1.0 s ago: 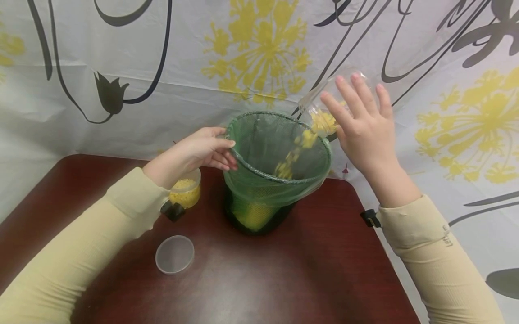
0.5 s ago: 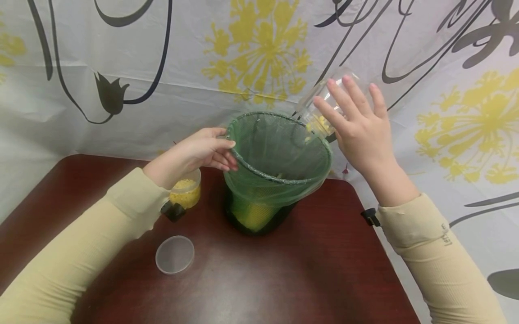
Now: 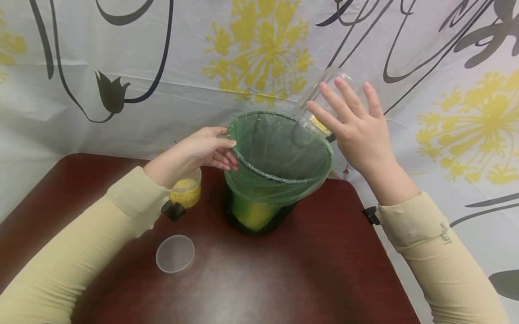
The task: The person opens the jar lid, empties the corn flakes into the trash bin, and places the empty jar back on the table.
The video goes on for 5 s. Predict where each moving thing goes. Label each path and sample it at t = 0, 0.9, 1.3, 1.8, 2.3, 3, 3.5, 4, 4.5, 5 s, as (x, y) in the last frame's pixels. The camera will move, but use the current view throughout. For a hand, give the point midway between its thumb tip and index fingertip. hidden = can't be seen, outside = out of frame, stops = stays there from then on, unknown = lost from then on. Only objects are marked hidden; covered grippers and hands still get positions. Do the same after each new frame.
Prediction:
clear plastic jar: (328, 105) (320, 110) (316, 113) (316, 117) (324, 129) (322, 128) (315, 125) (330, 133) (325, 130) (320, 131)
right hand: (331, 106) (325, 114) (323, 116) (323, 120) (327, 134) (326, 132) (321, 128) (331, 136) (327, 133) (324, 136)

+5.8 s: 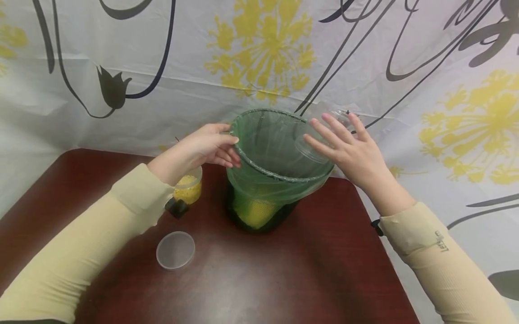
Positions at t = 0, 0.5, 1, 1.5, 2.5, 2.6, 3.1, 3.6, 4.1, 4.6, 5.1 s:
clear plastic jar: (328, 131) (328, 125) (332, 122) (343, 121) (371, 138) (372, 142) (367, 159) (355, 178) (345, 191) (338, 201) (334, 209)
right hand: (329, 134) (326, 126) (330, 126) (345, 123) (374, 137) (375, 140) (372, 160) (362, 179) (354, 193) (348, 204) (344, 211)

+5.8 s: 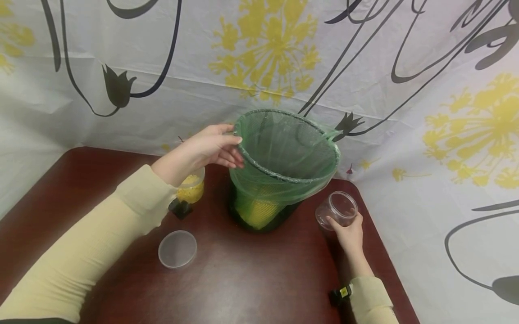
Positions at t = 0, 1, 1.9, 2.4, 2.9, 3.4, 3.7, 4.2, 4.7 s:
left hand: (242, 132) (241, 131) (224, 140) (209, 156) (202, 166) (202, 168) (202, 169) stops
right hand: (346, 214) (348, 214) (351, 211) (339, 217) (299, 229) (263, 234) (247, 236) (233, 229) (224, 222)

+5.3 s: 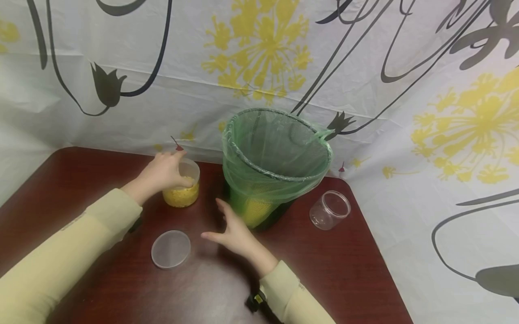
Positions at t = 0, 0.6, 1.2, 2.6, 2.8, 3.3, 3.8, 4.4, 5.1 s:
clear plastic jar of corn flakes: (181, 189) (184, 199) (193, 211) (214, 243) (220, 248) (227, 265) (231, 274) stops
translucent round jar lid: (182, 174) (185, 183) (195, 194) (217, 228) (221, 233) (228, 253) (231, 265) (232, 268) (232, 269)
left hand: (193, 168) (197, 177) (206, 189) (230, 224) (235, 229) (244, 249) (246, 263) (244, 273) (243, 273)
right hand: (214, 216) (214, 212) (212, 211) (224, 236) (229, 240) (235, 257) (236, 269) stops

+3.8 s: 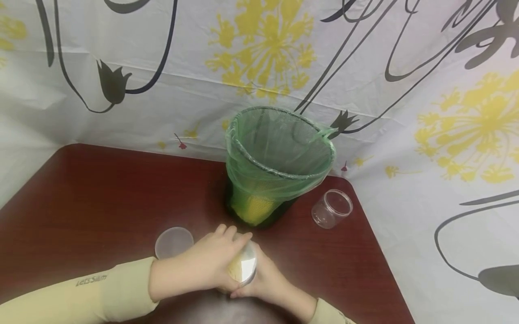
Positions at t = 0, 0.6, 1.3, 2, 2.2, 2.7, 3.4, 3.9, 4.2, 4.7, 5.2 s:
left hand: (249, 260) (246, 269) (245, 270) (245, 276) (246, 277) (251, 271) (248, 266) (249, 277) (247, 274) (246, 278) (249, 274)
right hand: (239, 266) (240, 270) (239, 269) (239, 272) (240, 273) (241, 269) (242, 271) (240, 275) (239, 277) (242, 271) (242, 272)

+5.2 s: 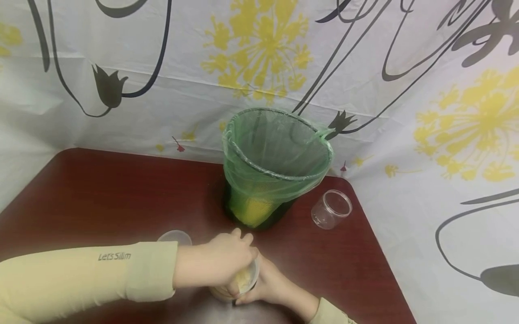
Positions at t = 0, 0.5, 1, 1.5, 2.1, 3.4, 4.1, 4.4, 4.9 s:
translucent round jar lid: (235, 272) (233, 271) (234, 271) (235, 271) (235, 271) (235, 270) (236, 270) (238, 266) (241, 254)
left hand: (248, 277) (246, 276) (246, 276) (241, 274) (243, 273) (243, 279) (245, 276) (248, 270) (252, 256)

